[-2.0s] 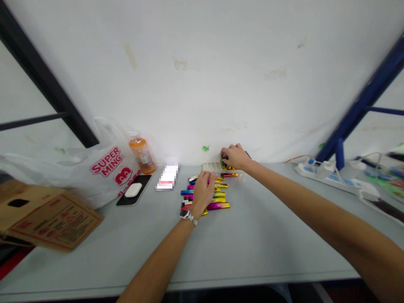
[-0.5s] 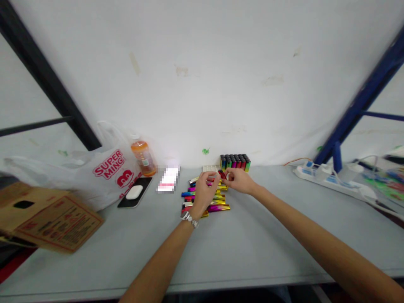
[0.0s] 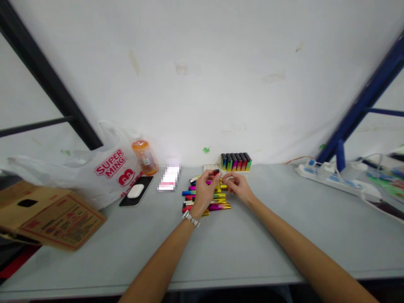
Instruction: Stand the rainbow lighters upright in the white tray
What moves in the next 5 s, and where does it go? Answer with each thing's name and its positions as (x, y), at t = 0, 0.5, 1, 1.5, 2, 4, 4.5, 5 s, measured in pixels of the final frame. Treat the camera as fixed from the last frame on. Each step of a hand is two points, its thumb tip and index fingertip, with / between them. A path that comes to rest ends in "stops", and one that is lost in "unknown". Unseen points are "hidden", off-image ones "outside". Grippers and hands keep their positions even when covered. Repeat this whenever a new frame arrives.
red and gold lighter: (214, 174) (214, 178) (215, 182) (214, 182) (214, 183) (216, 183) (224, 163) (223, 163)
left hand: (220, 174)/(219, 175) (221, 175)/(219, 181) (221, 179)/(218, 188) (220, 179)/(218, 188) (223, 178)/(218, 189) (209, 174)/(222, 181) (211, 173)/(216, 180) (201, 171)/(208, 176)
right hand: (223, 180)/(223, 181) (228, 181)/(227, 185) (226, 183)/(227, 188) (226, 184)/(226, 189) (225, 185)/(226, 190) (221, 184)/(218, 182) (223, 160)/(223, 160) (222, 163)/(222, 162)

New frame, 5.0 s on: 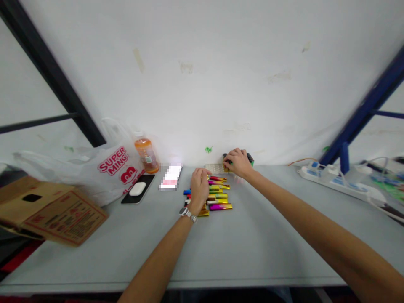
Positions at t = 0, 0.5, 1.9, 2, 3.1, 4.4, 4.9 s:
left hand: (204, 170)/(211, 176) (202, 170)/(208, 176) (224, 176)/(223, 176) (223, 175)/(222, 175) (218, 175)/(223, 188) (217, 176)/(219, 188) (214, 170)/(221, 185)
right hand: (224, 163)/(224, 162) (226, 169)/(224, 160) (218, 182)/(218, 185) (223, 182)/(221, 180) (232, 177)/(226, 191) (230, 178)/(225, 193) (228, 180)/(226, 188)

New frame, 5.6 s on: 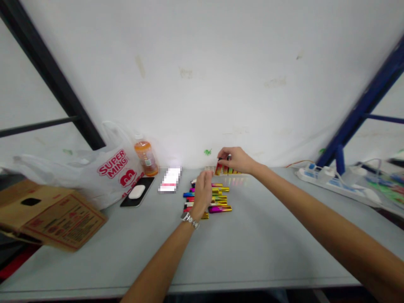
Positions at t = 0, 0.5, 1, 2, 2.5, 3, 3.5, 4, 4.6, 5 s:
blue and gold lighter: hidden hidden hidden hidden (205, 182) (213, 180) stops
silver and yellow lighter: (201, 216) (199, 218) (198, 221) (197, 219) (197, 219) (211, 218) (214, 219) stops
left hand: (209, 172)/(215, 176) (205, 173)/(208, 180) (204, 173)/(207, 181) (199, 173)/(206, 178) (198, 173)/(205, 180) (200, 167)/(211, 174) (202, 164)/(205, 166) (222, 173)/(223, 179) (223, 180)/(218, 189) (222, 180)/(218, 188)
right hand: (220, 163)/(219, 161) (220, 159)/(219, 158) (221, 161)/(217, 160) (221, 174)/(215, 165) (214, 183)/(210, 177) (219, 183)/(218, 179) (220, 178)/(221, 176) (230, 182)/(229, 183) (231, 183)/(232, 189) (231, 183)/(232, 190)

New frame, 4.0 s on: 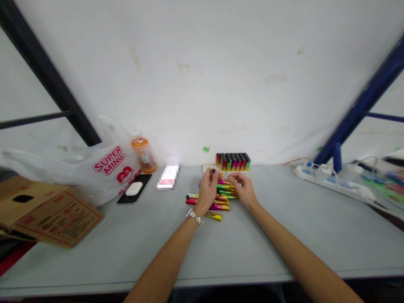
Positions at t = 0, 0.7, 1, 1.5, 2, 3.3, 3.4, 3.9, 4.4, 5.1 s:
gold lighter: (216, 173) (218, 177) (217, 177) (215, 179) (217, 178) (213, 182) (212, 182) (208, 165) (215, 162) (216, 162)
left hand: (219, 170)/(221, 176) (220, 177)/(215, 186) (220, 177)/(216, 185) (221, 175)/(215, 185) (219, 177)/(216, 186) (206, 173)/(214, 169) (205, 172)/(215, 168) (201, 166)/(206, 168) (205, 174)/(206, 178) (203, 173)/(207, 180)
right hand: (228, 179)/(227, 180) (229, 180)/(229, 186) (229, 180)/(229, 187) (229, 180)/(229, 187) (223, 178)/(222, 181) (215, 189)/(210, 185) (215, 187)/(211, 185) (211, 158)/(216, 161) (213, 157)/(217, 156) (215, 156)/(218, 153)

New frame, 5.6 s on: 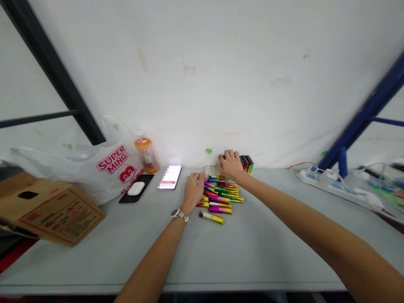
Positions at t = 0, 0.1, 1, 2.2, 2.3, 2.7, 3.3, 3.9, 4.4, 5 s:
blue and gold lighter: (215, 179) (215, 179) (212, 173) (216, 185) (215, 186) (215, 185) (214, 185) (214, 185) (215, 186) (218, 191)
left hand: (202, 173)/(207, 180) (202, 173)/(206, 181) (205, 174)/(204, 172) (223, 181)/(218, 192) (222, 181)/(219, 192) (220, 182)/(219, 191) (223, 180)/(217, 191) (219, 182)/(217, 191) (223, 182)/(217, 192) (213, 179)/(223, 182)
right hand: (218, 162)/(222, 158) (219, 164)/(221, 156) (211, 177)/(215, 178) (227, 185)/(226, 189) (227, 185)/(226, 189) (227, 185)/(226, 190) (227, 185)/(226, 190) (227, 185)/(226, 190) (226, 185)/(226, 190) (224, 196)/(213, 191)

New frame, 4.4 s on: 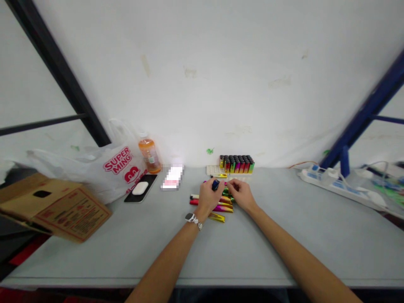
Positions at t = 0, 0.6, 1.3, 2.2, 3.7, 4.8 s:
blue and gold lighter: (215, 184) (218, 189) (221, 161) stops
left hand: (223, 181)/(218, 191) (214, 178)/(224, 181) (203, 171)/(209, 177) (207, 174)/(212, 182) (205, 172)/(210, 181) (222, 178)/(219, 181)
right hand: (227, 184)/(226, 189) (224, 194)/(214, 190) (220, 157)/(222, 157) (220, 158)/(224, 159) (224, 180)/(222, 178) (231, 181)/(232, 188)

